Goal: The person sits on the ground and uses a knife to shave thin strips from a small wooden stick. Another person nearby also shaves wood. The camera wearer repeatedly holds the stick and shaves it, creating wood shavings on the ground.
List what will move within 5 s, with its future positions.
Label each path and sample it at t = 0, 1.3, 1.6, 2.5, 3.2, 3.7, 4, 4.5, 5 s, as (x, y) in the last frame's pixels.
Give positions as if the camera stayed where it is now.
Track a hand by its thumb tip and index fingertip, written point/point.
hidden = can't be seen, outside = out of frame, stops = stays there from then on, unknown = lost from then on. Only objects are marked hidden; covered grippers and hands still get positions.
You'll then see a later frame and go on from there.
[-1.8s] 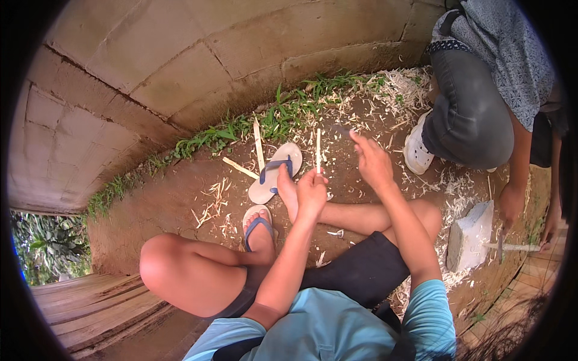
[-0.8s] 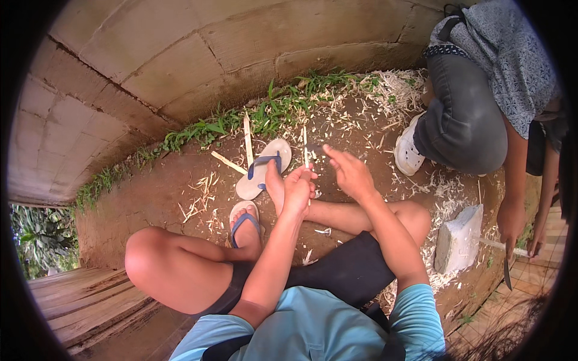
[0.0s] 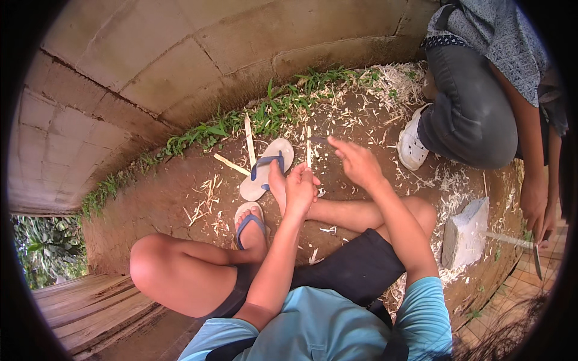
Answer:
thin pale wooden stick: (309, 162) (322, 163) (315, 162) (301, 166) (314, 161) (290, 157) (294, 160) (304, 167) (332, 174)
curved knife with wooden handle: (333, 143) (349, 130) (345, 146) (338, 155) (342, 144) (342, 172) (339, 169) (355, 157) (365, 151)
left hand: (309, 167)/(310, 165) (322, 175)/(329, 181) (311, 162)/(321, 165) (298, 164)/(309, 164) (311, 169)/(308, 164) (297, 157)/(294, 156) (296, 157)/(295, 155) (312, 167)/(305, 163) (329, 174)/(325, 163)
right hand: (341, 151)/(333, 138) (352, 147)/(343, 133) (350, 153)/(343, 139) (344, 159)/(337, 144) (348, 152)/(339, 137) (330, 164)/(330, 168) (328, 164)/(328, 165) (340, 158)/(344, 148) (350, 153)/(353, 144)

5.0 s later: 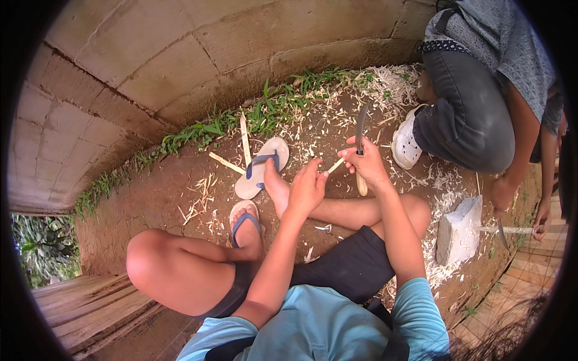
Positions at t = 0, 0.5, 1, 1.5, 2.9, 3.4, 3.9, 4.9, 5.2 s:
thin pale wooden stick: (327, 172) (304, 176) (305, 176) (304, 177) (301, 181) (302, 178) (307, 175) (305, 177) (310, 177)
curved knife with wooden handle: (359, 150) (339, 146) (320, 154) (320, 149) (319, 155) (337, 149) (320, 155) (320, 159) (326, 150)
left hand: (324, 172)/(321, 161) (303, 158)/(307, 152) (305, 158)/(309, 160) (302, 162)/(310, 160) (296, 165)/(303, 165) (302, 162)/(306, 163) (309, 166)/(310, 161) (304, 164)/(312, 171) (308, 165)/(317, 166)
right hand: (345, 151)/(348, 143) (337, 150)/(337, 130) (326, 163)/(316, 148) (332, 159)/(317, 144) (321, 163)/(314, 153) (341, 153)/(337, 141) (326, 159)/(319, 151) (326, 164)/(316, 154) (333, 159)/(322, 145)

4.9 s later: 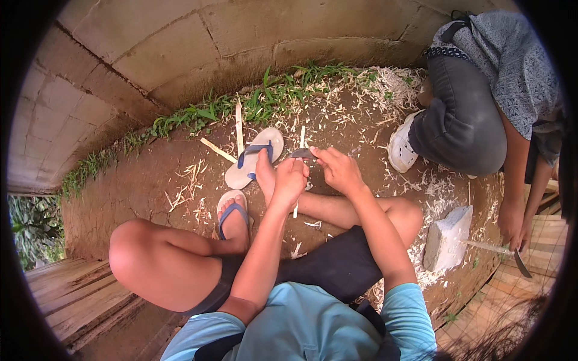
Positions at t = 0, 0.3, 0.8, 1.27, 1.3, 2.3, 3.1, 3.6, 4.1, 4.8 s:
thin pale wooden stick: (299, 171) (304, 172) (308, 180) (302, 170) (302, 170) (308, 170) (298, 163) (286, 166) (287, 163) (291, 159)
curved knife with wooden handle: (316, 154) (323, 146) (326, 151) (319, 157) (319, 157) (333, 151) (318, 165) (310, 161) (316, 158) (320, 154)
left hand: (299, 159)/(306, 166) (303, 160)/(312, 162) (307, 161)/(315, 163) (305, 160)/(307, 164) (304, 158)/(307, 164) (312, 158)/(318, 163) (307, 156)/(304, 162) (284, 147)/(291, 160) (285, 147)/(292, 154) (298, 156)/(300, 160)
right hand: (321, 161)/(313, 149) (328, 155)/(319, 141) (325, 159)/(324, 147) (315, 161)/(317, 152) (316, 161)/(318, 151) (332, 156)/(338, 153) (317, 167)/(322, 163) (309, 170)/(313, 158) (314, 165)/(319, 156) (318, 163)/(322, 155)

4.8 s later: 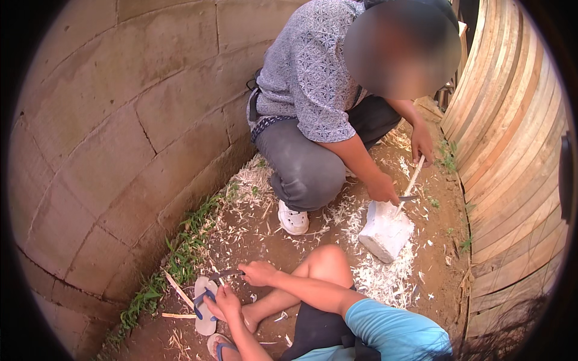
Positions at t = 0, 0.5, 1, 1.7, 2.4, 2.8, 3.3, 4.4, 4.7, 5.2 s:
thin pale wooden stick: (225, 289) (224, 292) (230, 284) (236, 282) (234, 278) (222, 288) (218, 285) (223, 283) (229, 279) (223, 280)
curved knife with wooden handle: (241, 271) (239, 272) (237, 268) (234, 267) (248, 237) (233, 277) (235, 274) (232, 271) (242, 237) (234, 271)
left hand: (227, 284)/(232, 285) (225, 285)/(228, 283) (228, 283)/(227, 281) (234, 281)/(244, 284) (233, 283)/(244, 287) (221, 284)/(228, 287) (218, 285)/(222, 285) (229, 288)/(231, 283) (234, 285)/(235, 279) (224, 283)/(226, 277)
right hand: (244, 278)/(243, 270) (241, 279)/(239, 271) (239, 274)/(235, 264) (233, 271)/(243, 266) (245, 239)/(254, 244) (229, 279)/(238, 279) (233, 275)/(240, 272) (243, 270)/(229, 269) (247, 244)/(240, 239) (240, 271)/(232, 269)

